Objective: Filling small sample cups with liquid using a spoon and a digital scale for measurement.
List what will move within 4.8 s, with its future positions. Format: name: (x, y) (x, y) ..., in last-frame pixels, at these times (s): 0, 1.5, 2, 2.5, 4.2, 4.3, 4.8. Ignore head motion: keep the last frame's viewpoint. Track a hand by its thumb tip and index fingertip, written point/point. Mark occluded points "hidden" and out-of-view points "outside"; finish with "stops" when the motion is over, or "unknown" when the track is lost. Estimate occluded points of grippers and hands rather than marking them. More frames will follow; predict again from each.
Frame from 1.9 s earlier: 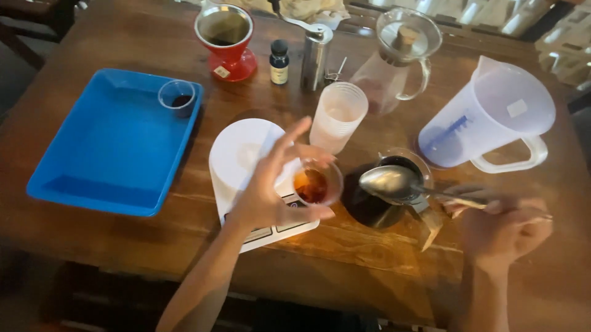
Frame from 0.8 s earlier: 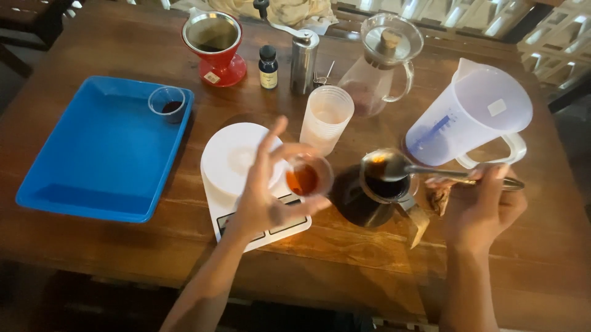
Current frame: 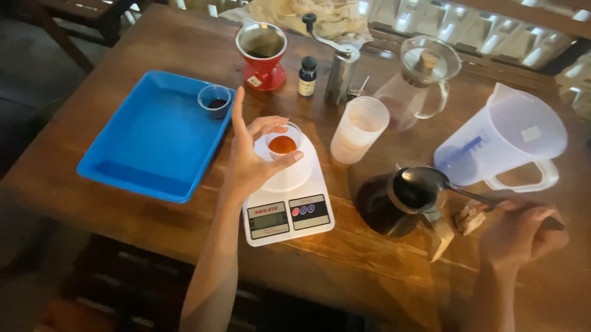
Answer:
small clear plastic sample cup: (283, 141) (281, 148) (323, 175) (299, 154) (275, 152) stops
metal spoon: (476, 196) (479, 195) (482, 204) (487, 198) (457, 208) (467, 211) (468, 201)
left hand: (302, 153)/(244, 88) (298, 167)/(265, 99) (336, 194)/(311, 115) (314, 171)/(277, 101) (257, 162)/(240, 129) (258, 163)/(242, 130) (249, 166)/(233, 130)
right hand: (536, 219)/(529, 209) (540, 215)/(522, 207) (515, 214)/(543, 222) (560, 203)/(548, 208) (549, 219)/(528, 235) (541, 217)/(521, 232) (543, 199)/(498, 206)

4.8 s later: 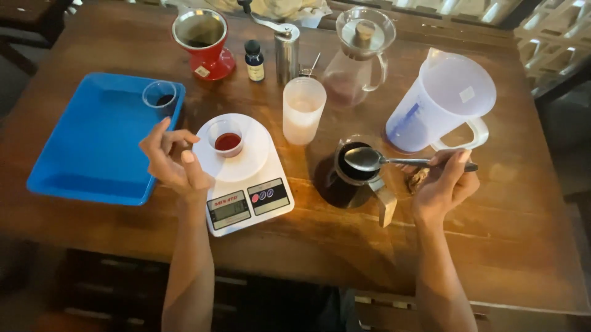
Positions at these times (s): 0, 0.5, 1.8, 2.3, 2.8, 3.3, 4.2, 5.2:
metal spoon: (408, 162) (407, 160) (373, 178) (286, 161) (251, 140) (239, 145) (383, 169) (376, 178)
left hand: (191, 155)/(171, 121) (203, 152)/(191, 119) (166, 147)/(165, 120) (166, 148)/(165, 119) (165, 147)/(163, 121) (164, 147)/(164, 121) (164, 157)/(164, 120) (158, 149)/(161, 121)
right hand: (469, 152)/(434, 163) (461, 144)/(420, 161) (443, 180)/(404, 192) (325, 160)/(306, 170) (280, 139)/(265, 156) (260, 149)/(247, 152) (432, 191)/(400, 177) (426, 197)/(397, 186)

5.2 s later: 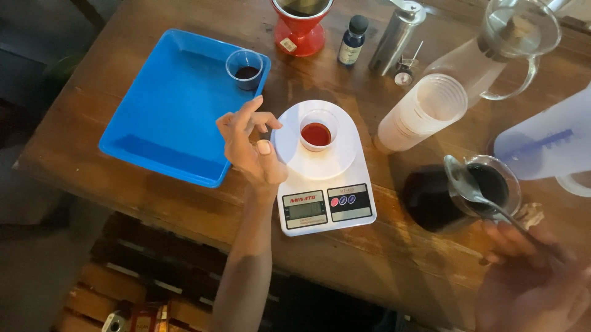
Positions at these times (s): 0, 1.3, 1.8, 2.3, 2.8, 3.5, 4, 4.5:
metal spoon: (503, 214) (357, 145) (346, 149) (494, 160) (544, 238) (550, 228) (505, 218) (388, 154)
left hand: (264, 139)/(264, 104) (242, 141)/(269, 110) (243, 143)/(272, 113) (237, 146)/(269, 112) (235, 153)/(265, 119) stops
right hand: outside/(532, 230) (398, 172)/(374, 153) (384, 191)/(364, 165) (532, 233)/(522, 208) outside/(570, 262) outside/(575, 247) outside/(527, 233) (439, 169)/(407, 160)

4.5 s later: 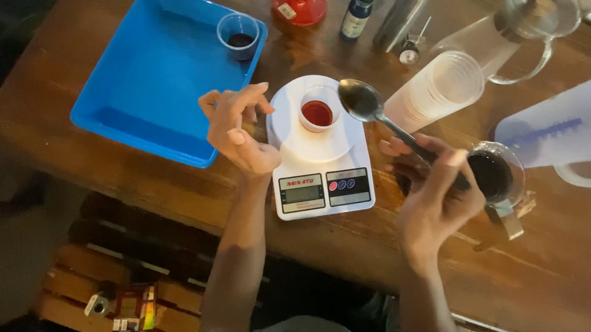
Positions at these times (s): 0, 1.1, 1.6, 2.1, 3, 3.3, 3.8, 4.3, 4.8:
small clear plastic sample cup: (319, 109) (319, 109) (319, 109) (319, 109) (319, 109) (319, 109) (313, 102) (213, 66) (216, 69)
metal spoon: (402, 135) (398, 129) (543, 200) (523, 197) (503, 193) stops
left hand: (235, 127)/(269, 92) (236, 127)/(269, 92) (218, 154)/(260, 109) (250, 186)/(264, 169) (268, 172)/(268, 165) (268, 170)/(270, 159) (269, 166)/(268, 153) (260, 167)/(262, 158) (262, 167)/(263, 159)
right hand: (458, 153)/(419, 143) (470, 148)/(419, 136) (587, 236)/(560, 218) (575, 203)/(530, 187) (403, 272)/(406, 242) (341, 163)/(364, 143) (297, 119)/(334, 65) (205, 87)/(222, 24) (209, 93)/(220, 28)

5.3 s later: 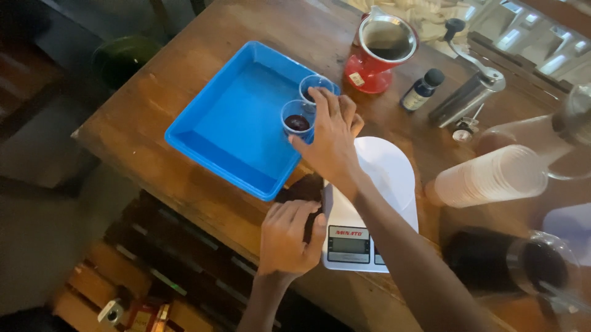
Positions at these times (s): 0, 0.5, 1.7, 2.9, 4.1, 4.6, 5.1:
small clear plastic sample cup: (298, 119) (315, 126) stops
crumpled brown paper napkin: (586, 313) (586, 313) outside outside outside outside outside
left hand: (323, 219)/(321, 212) (279, 211)/(284, 207) outside outside outside outside outside
right hand: (287, 135)/(310, 90) outside outside outside outside outside outside

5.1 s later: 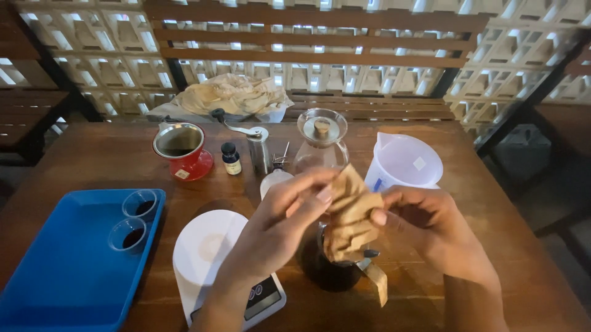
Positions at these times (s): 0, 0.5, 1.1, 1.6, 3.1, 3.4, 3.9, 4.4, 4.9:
crumpled brown paper napkin: (351, 214) (392, 225) (387, 235) (375, 225) (361, 252) (354, 234) (367, 245) (384, 240) (377, 255)
left hand: (330, 197)/(351, 188) (380, 242)/(352, 148) (370, 270)/(395, 240) (342, 281)/(370, 280) (344, 255)/(358, 264) (330, 247)/(337, 247) (356, 243)/(367, 247) (363, 248)/(348, 233) (353, 240)/(338, 217)
right hand: (372, 217)/(365, 217) (429, 198)/(416, 174) (412, 204)/(434, 146) (369, 242)/(375, 201) (397, 276)/(395, 265) (368, 292)/(354, 271) (378, 253)/(384, 186) (401, 230)/(408, 207) (398, 248)/(390, 252)

